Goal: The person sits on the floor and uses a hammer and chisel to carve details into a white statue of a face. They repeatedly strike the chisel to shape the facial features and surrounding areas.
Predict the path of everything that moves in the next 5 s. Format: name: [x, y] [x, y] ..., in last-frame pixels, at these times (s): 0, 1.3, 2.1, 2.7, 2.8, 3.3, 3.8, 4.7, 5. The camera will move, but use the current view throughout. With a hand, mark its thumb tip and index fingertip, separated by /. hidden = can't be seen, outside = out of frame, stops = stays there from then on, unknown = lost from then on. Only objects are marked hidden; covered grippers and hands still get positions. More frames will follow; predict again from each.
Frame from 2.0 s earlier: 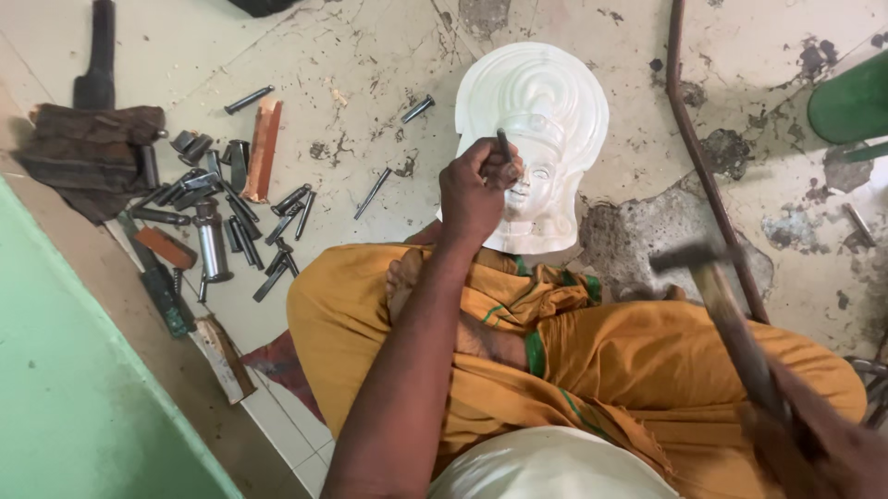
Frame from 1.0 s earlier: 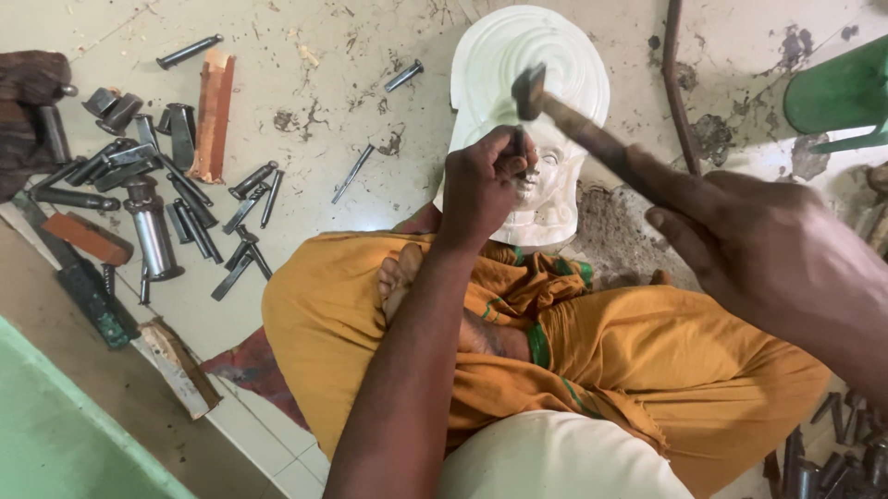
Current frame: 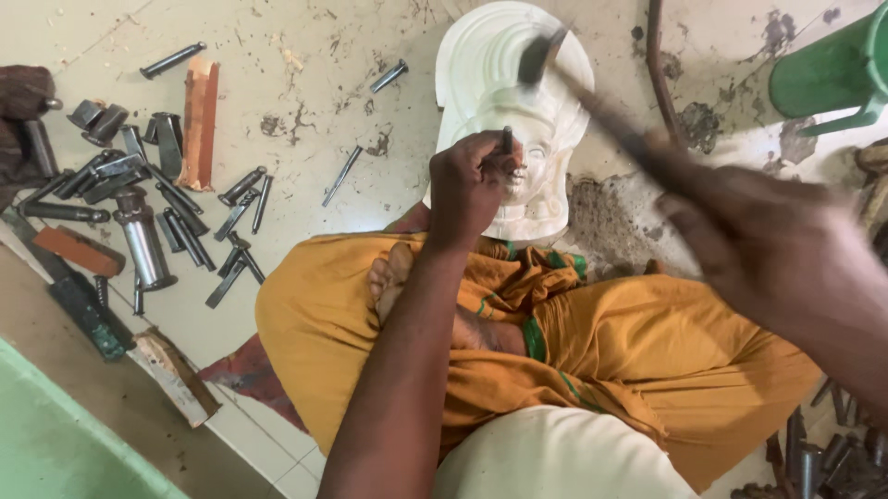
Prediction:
hammer with wooden handle: [631, 141] [594, 163] [604, 168] [770, 134] [603, 172] [720, 130] [605, 147] [685, 67] [677, 60]
right hand: [657, 196]/[626, 133] [649, 235]/[634, 188] [693, 246]/[674, 205] [682, 229]/[665, 181] [669, 244]/[650, 199] [719, 204]/[708, 143] [655, 196]/[629, 151] [654, 152]/[650, 115] [662, 134]/[655, 115]

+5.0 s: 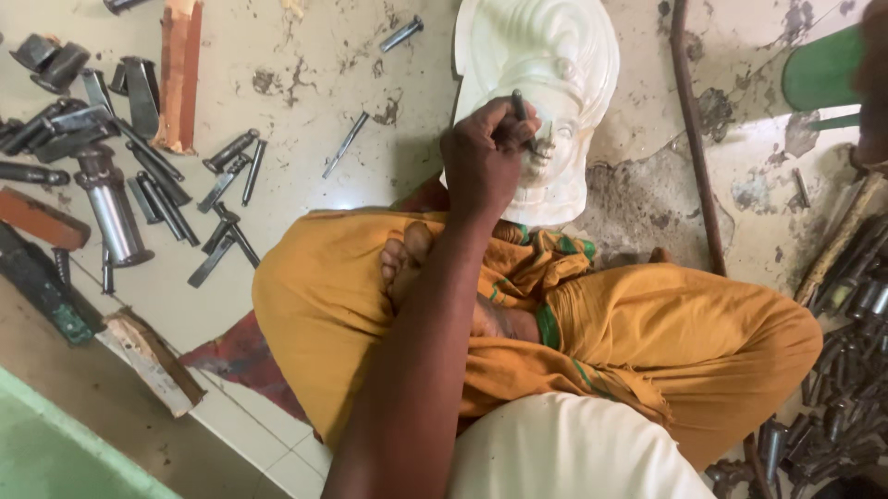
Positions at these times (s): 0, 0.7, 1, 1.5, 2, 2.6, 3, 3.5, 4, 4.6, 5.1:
hammer with wooden handle: [751, 29] [731, 9] [666, 60] [663, 115] [808, 92] [751, 134] [661, 164] [646, 173] [612, 181] [642, 153] [684, 210]
small steel chisel: [522, 114] [524, 110] [524, 114] [534, 118] [542, 113] [557, 113] [557, 123] [558, 119] outside [393, 78] [534, 130]
white crowned face statue: [533, 97] [533, 97] [533, 97] [533, 97] [533, 97] [533, 97] [533, 97] [533, 97] [538, 84] [499, 104] [494, 113]
left hand: [530, 115]/[531, 111] [526, 117]/[535, 108] [526, 120]/[535, 110] [528, 125]/[545, 110] [525, 131]/[547, 119] [531, 128]/[555, 111] [545, 114]/[565, 100] [546, 122]/[565, 105] outside [431, 86]/[411, 75] [560, 139]/[568, 119]
right hand: [720, 112]/[710, 91] [702, 124]/[678, 78] [711, 122]/[689, 65] [714, 203]/[697, 138] [778, 190]/[763, 118] [747, 224]/[739, 190] [711, 250]/[708, 214] [674, 251]/[686, 218] [566, 211]/[577, 209] [587, 182]/[603, 177] [668, 264]/[670, 250]

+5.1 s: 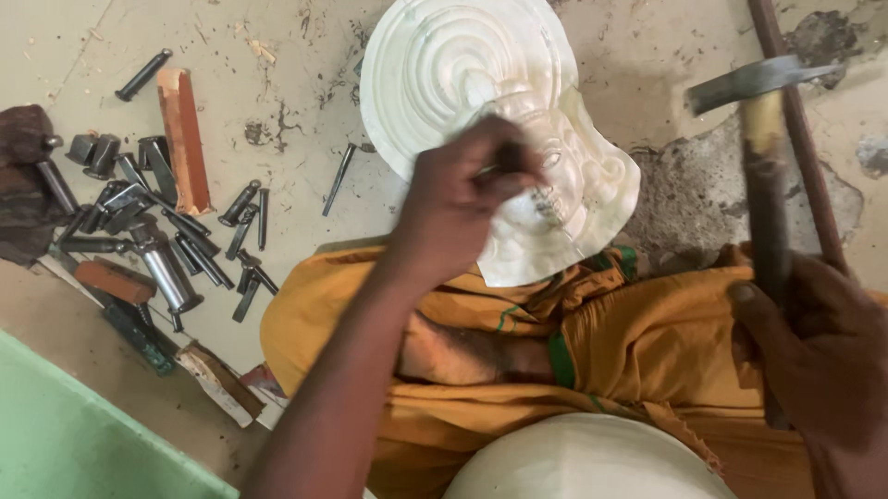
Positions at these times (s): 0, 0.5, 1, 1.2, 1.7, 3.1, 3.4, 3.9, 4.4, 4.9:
hammer with wooden handle: [767, 208] [752, 228] [726, 188] [661, 222] [813, 237] [742, 246] [738, 252] [762, 259] [838, 273] [710, 258]
small steel chisel: [499, 172] [566, 154] [558, 157] [554, 173] [587, 159] [583, 179] [581, 181] [589, 177] [589, 183] [584, 183]
left hand: [535, 174]/[537, 152] [541, 158]/[573, 156] [548, 149]/[582, 152] [554, 148]/[578, 155] [589, 163]/[590, 161] [604, 166]/[608, 172] [600, 173]/[604, 179] [607, 169]/[611, 174] [604, 177]/[606, 180] [605, 166]/[613, 177]
right hand: [740, 286]/[751, 263] [766, 327]/[799, 263] [764, 303]/[768, 242] [740, 316]/[737, 278] [748, 307]/[754, 253] [753, 317]/[770, 261] [751, 335]/[768, 297] [761, 354]/[791, 312] [789, 343]/[772, 341] [729, 348]/[748, 307]

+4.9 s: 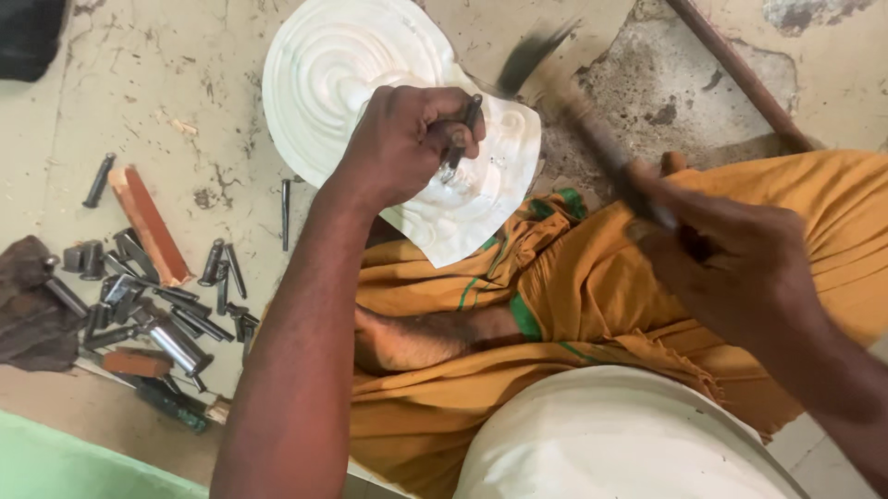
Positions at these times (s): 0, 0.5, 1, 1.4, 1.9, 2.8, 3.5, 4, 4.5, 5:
hammer with wooden handle: [604, 150] [588, 146] [648, 144] [600, 161] [576, 201] [634, 203] [747, 208] [618, 189] [571, 204] [682, 151]
small steel chisel: [462, 134] [467, 134] [470, 128] [465, 138] [472, 156] [474, 134] [481, 135] [481, 152] [474, 155] [467, 132]
left hand: [473, 111]/[485, 118] [483, 120]/[481, 124] [460, 127]/[480, 124] [480, 133]/[484, 129] [473, 139]/[494, 128] [476, 139]/[492, 117] [477, 142]/[491, 130] [479, 141]/[491, 131] [469, 137]/[491, 123] [459, 135]/[482, 126]
right hand: [656, 226]/[656, 180] [640, 219]/[636, 166] [660, 261]/[662, 213] [651, 289]/[656, 247] [625, 292]/[630, 236] [632, 291]/[650, 213] [663, 284]/[675, 243] [634, 286]/[647, 241] [616, 291]/[619, 229] [702, 274]/[727, 212]

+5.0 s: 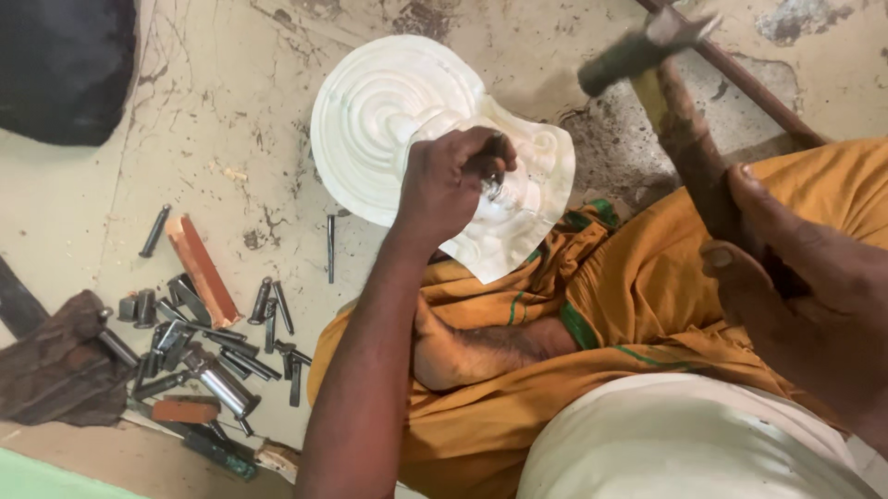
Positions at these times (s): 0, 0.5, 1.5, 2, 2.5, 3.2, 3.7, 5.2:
hammer with wooden handle: [697, 159] [742, 116] [636, 146] [628, 149] [656, 158] [693, 135] [677, 133] [565, 133]
small steel chisel: [494, 164] [497, 164] [495, 154] [499, 154] [497, 145] [510, 152] [510, 162] [340, 164]
left hand: [486, 167]/[508, 157] [479, 172]/[504, 158] [507, 135]/[509, 127] [523, 134]/[514, 129] [516, 127]/[506, 128] [522, 139]/[518, 137] [523, 140]/[522, 142] [356, 170]/[361, 164]
right hand: [737, 270]/[749, 210] [679, 226]/[666, 152] [689, 211]/[684, 167] [671, 196]/[658, 149] [696, 209]/[688, 156] [700, 200]/[704, 130] [675, 232]/[661, 164] [562, 177]/[583, 153]

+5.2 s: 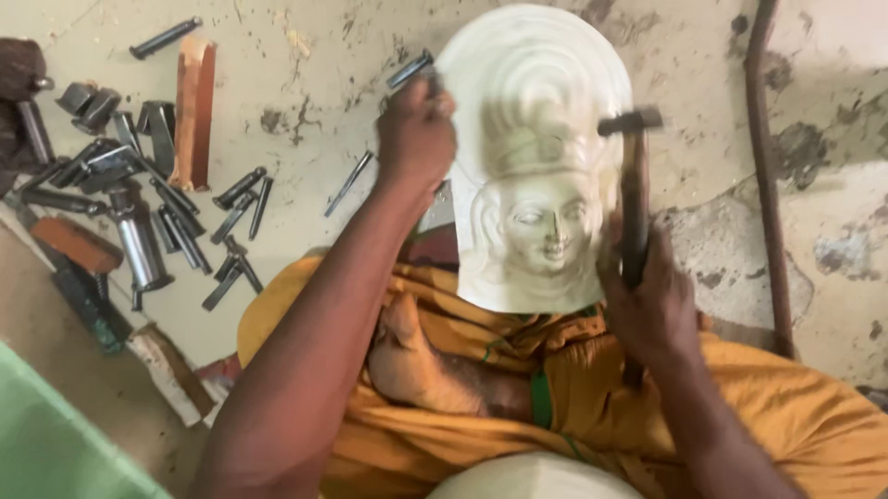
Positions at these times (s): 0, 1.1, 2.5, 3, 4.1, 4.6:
hammer with wooden handle: [634, 222] [628, 208] [659, 161] [562, 218] hidden [598, 182]
small steel chisel: [431, 86] [517, 196] [522, 202] [515, 204] [522, 200] [522, 207]
white crowned face statue: [533, 158] [527, 176] stops
left hand: [442, 104]/[449, 102] [525, 199]/[524, 195] [531, 199]/[528, 198] [529, 199]/[532, 200] [529, 196]/[530, 200] [534, 201]/[537, 201]
right hand: [606, 254]/[631, 247] [692, 299]/[678, 219] [658, 288]/[603, 203] [621, 294]/[565, 213] [646, 283]/[597, 207] [660, 263]/[613, 193]

